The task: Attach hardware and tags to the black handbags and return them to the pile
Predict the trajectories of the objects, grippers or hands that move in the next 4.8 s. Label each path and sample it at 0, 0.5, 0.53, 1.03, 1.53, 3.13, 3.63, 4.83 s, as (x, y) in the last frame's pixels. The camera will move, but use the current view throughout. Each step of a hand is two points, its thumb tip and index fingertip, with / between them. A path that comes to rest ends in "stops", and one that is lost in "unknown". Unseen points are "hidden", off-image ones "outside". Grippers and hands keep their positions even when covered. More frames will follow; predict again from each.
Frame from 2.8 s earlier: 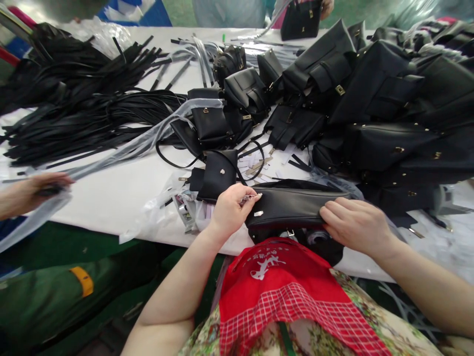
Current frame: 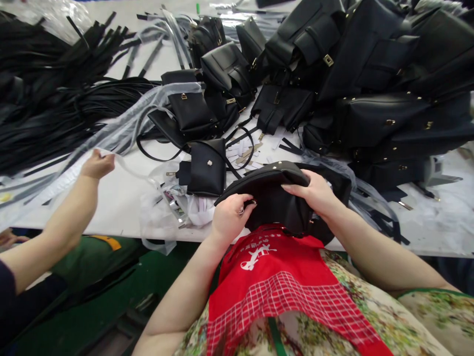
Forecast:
black leather handbag with gold clasp and studs: (270, 196) (270, 196) (271, 196) (267, 195) (274, 182) (266, 200) (260, 206) (259, 205)
left hand: (253, 205)/(253, 200) (254, 208)/(254, 208) (254, 207)/(254, 208) (251, 205)/(251, 205) (226, 205)/(222, 210) (228, 197)/(228, 204) (232, 205)/(228, 207) (235, 207)/(228, 206)
right hand: (282, 187)/(285, 177) (278, 193)/(285, 187) (278, 193)/(284, 187) (278, 187)/(281, 180) (297, 175)/(305, 170) (257, 196)/(257, 196) (238, 206)/(235, 202) (236, 199)/(240, 201)

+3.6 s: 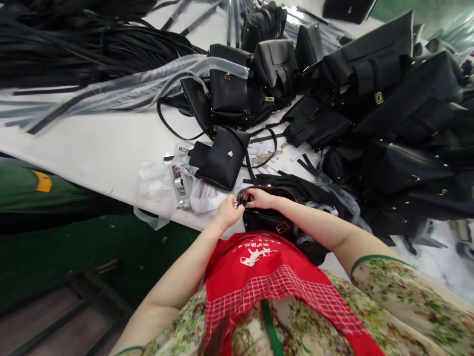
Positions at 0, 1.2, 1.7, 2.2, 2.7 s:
black leather handbag with gold clasp and studs: (268, 215) (268, 213) (270, 207) stops

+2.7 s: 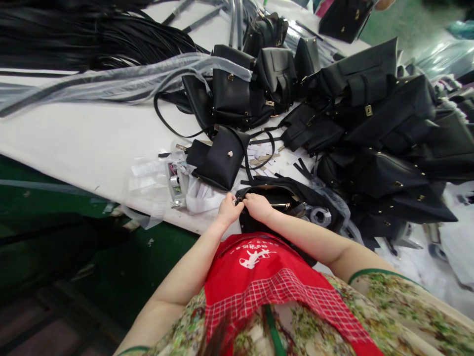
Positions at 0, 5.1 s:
black leather handbag with gold clasp and studs: (268, 208) (287, 203)
left hand: (239, 203)/(235, 202) (229, 190)/(227, 199)
right hand: (246, 204)/(245, 207) (285, 189)/(288, 193)

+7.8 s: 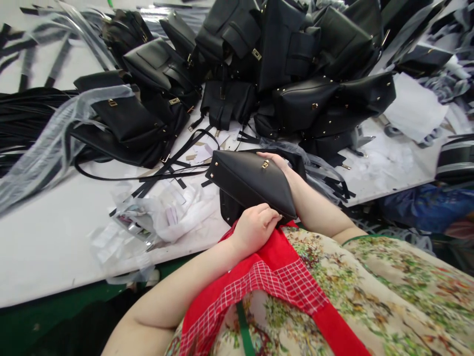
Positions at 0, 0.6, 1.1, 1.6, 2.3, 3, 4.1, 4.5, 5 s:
black leather handbag with gold clasp and studs: (252, 184) (254, 187) (253, 187) (253, 187) (249, 196) (247, 196) (229, 188) (239, 183) (235, 192)
small silvery hardware piece: hidden (249, 221) (235, 217) (222, 213) hidden hidden (190, 203) (195, 209) hidden
left hand: (280, 217)/(279, 221) (258, 224)/(260, 225) (269, 222)/(270, 226) (236, 207)/(233, 216) (212, 197)/(210, 195) (216, 197)/(214, 200) (193, 198)/(188, 198) (198, 200)/(197, 207) (187, 198)/(187, 213)
right hand: (259, 156)/(250, 161) (260, 159)/(252, 164) (260, 158)/(252, 163) (259, 157)/(253, 163) (255, 184)/(250, 184) (251, 186)/(245, 186) (230, 205)/(239, 207) (263, 200)/(264, 197) (215, 191)/(226, 193)

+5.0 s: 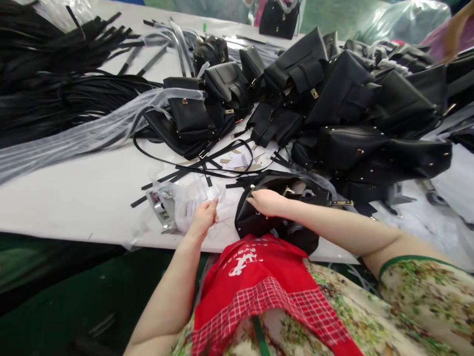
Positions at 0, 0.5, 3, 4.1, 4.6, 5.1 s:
black leather handbag with gold clasp and studs: (263, 208) (259, 210) (248, 203) stops
left hand: (219, 198)/(213, 211) (249, 219)/(244, 239) (230, 225)/(230, 233) (225, 216)/(229, 228) unknown
right hand: (246, 200)/(252, 205) (250, 221)/(249, 225) (231, 224)/(233, 225) (230, 218)/(229, 218) (245, 205)/(237, 201) (275, 218)/(269, 220)

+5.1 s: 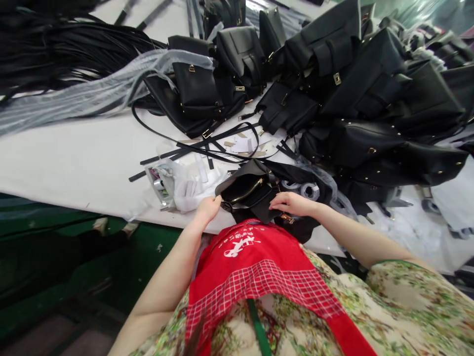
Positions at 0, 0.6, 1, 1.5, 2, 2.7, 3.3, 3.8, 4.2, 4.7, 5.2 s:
black leather handbag with gold clasp and studs: (248, 192) (259, 196) (261, 194) (266, 193) (254, 197) (251, 197) (252, 194) (249, 199) (249, 201) (250, 203) (260, 188)
small silvery hardware piece: hidden hidden hidden (230, 189) (228, 191) (225, 192) (231, 197) (236, 202) (241, 206) (223, 206) hidden
left hand: (219, 195)/(218, 207) (221, 188)/(222, 197) (238, 192)/(235, 199) (247, 183)/(250, 185) (251, 196)/(245, 197) (248, 201)/(239, 201) (242, 202)/(236, 206) unknown
right hand: (276, 207)/(270, 209) (303, 217)/(289, 211) (284, 215)/(281, 213) (258, 203)/(272, 209) (249, 210)/(260, 217) (242, 214)/(250, 219) (239, 218)/(244, 219) (245, 226)/(245, 222) (245, 224)/(244, 223) (250, 214)/(258, 222) (285, 168)/(285, 175)

